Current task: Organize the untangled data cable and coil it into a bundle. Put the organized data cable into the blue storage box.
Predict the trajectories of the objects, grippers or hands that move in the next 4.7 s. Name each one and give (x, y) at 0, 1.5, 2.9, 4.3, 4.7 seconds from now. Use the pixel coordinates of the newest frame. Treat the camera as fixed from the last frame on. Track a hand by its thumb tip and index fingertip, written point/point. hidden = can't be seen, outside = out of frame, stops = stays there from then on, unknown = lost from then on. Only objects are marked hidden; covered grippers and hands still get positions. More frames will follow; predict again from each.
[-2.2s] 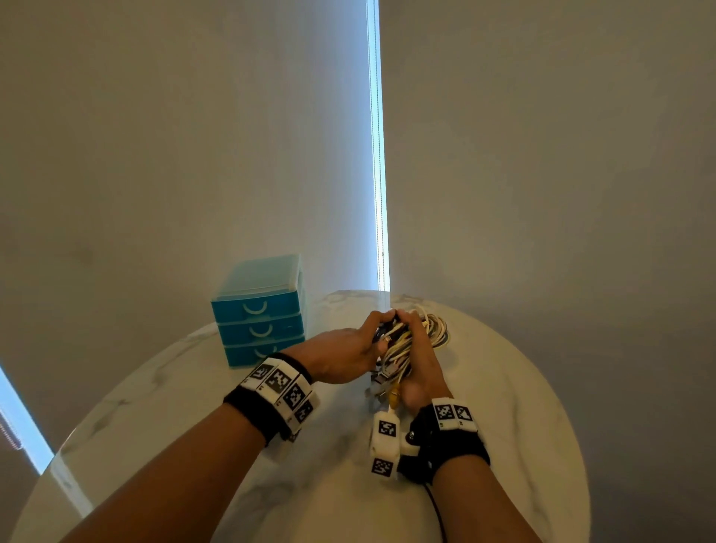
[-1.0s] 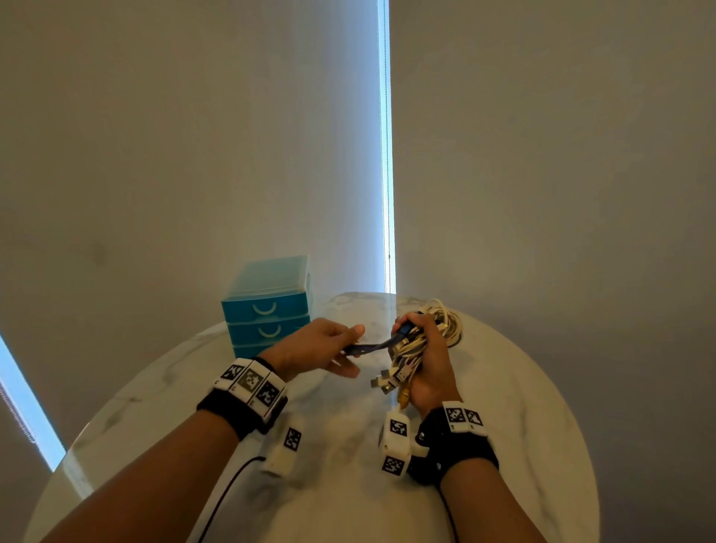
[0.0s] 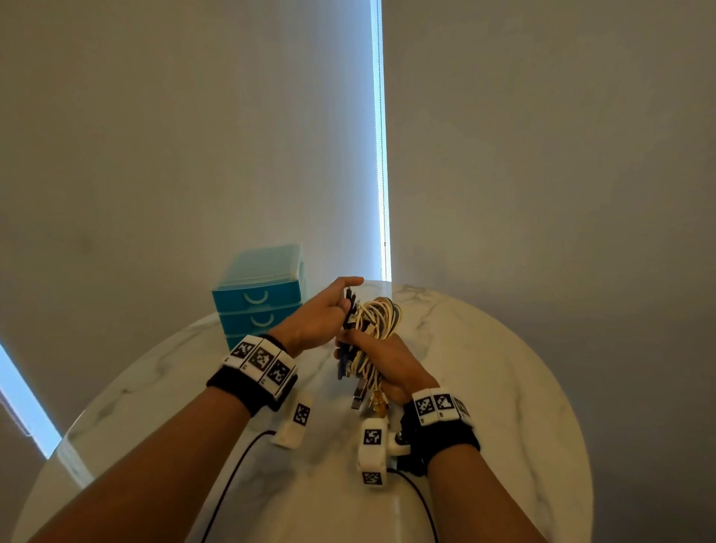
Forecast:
bundle of white and black data cables: (370, 334) (341, 331) (233, 243) (273, 331) (265, 326)
blue three-drawer storage box: (261, 298) (261, 331) (269, 338) (279, 337) (285, 332)
left hand: (340, 309)/(361, 281) (197, 296)/(206, 292) (227, 307)/(256, 317) (250, 314)/(259, 315) unknown
right hand: (342, 334)/(341, 334) (314, 318)/(311, 322) (218, 288)/(212, 265) (279, 345)/(233, 314) (271, 347)/(245, 300)

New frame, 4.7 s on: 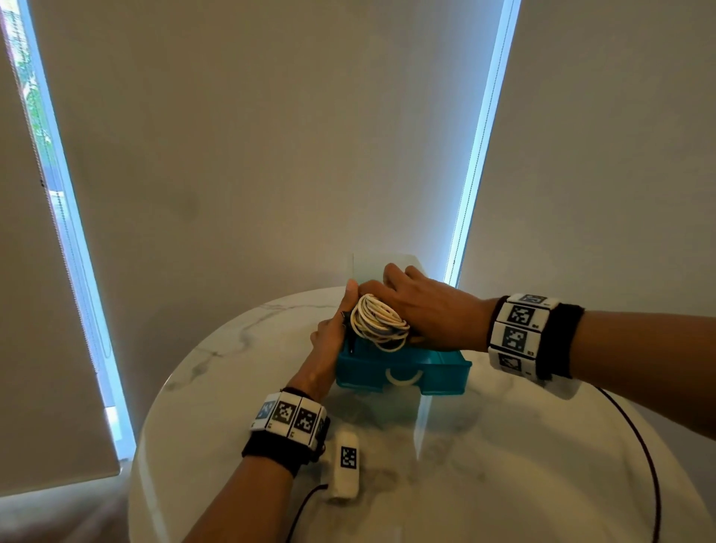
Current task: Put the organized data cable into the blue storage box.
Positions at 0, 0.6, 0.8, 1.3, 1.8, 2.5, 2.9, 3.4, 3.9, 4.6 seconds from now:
bundle of white and black data cables: (379, 321) (394, 319) (400, 321) (413, 328) (404, 335) (399, 326) stops
blue three-drawer storage box: (399, 332) (403, 327) (405, 327) (399, 323) (395, 322) (388, 320) (385, 319) (384, 317) (380, 318) (376, 317)
right hand: (382, 344)/(363, 292) (394, 342)/(390, 307) (396, 353)/(393, 314) (436, 352)/(399, 321) (391, 312)/(395, 322) (388, 321)/(405, 315) (386, 324)/(400, 337) (383, 321)/(395, 311) (385, 324)/(398, 331) (392, 329)/(392, 321)

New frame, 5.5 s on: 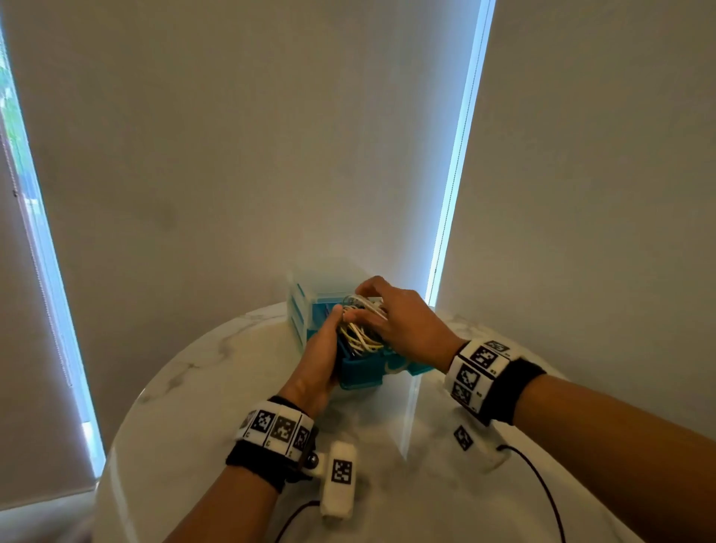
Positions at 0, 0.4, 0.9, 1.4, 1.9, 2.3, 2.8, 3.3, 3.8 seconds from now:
bundle of white and black data cables: (361, 328) (356, 332) (361, 324) (357, 320) (354, 316) (346, 311) (351, 304) (352, 298) hidden
left hand: (342, 305)/(362, 309) (329, 298)/(365, 312) (333, 282)/(334, 272) (337, 298)/(336, 278) (336, 292)/(337, 276) (340, 295)/(338, 272) (348, 298)/(346, 279) (350, 303)/(349, 278) (333, 298)/(341, 280)
right hand: (346, 312)/(354, 293) (361, 398)/(341, 304) (368, 379)/(344, 305) (365, 374)/(343, 298) (367, 358)/(341, 286) (353, 347)/(332, 274) (360, 328)/(354, 278) (364, 307)/(354, 279) (357, 284)/(362, 287)

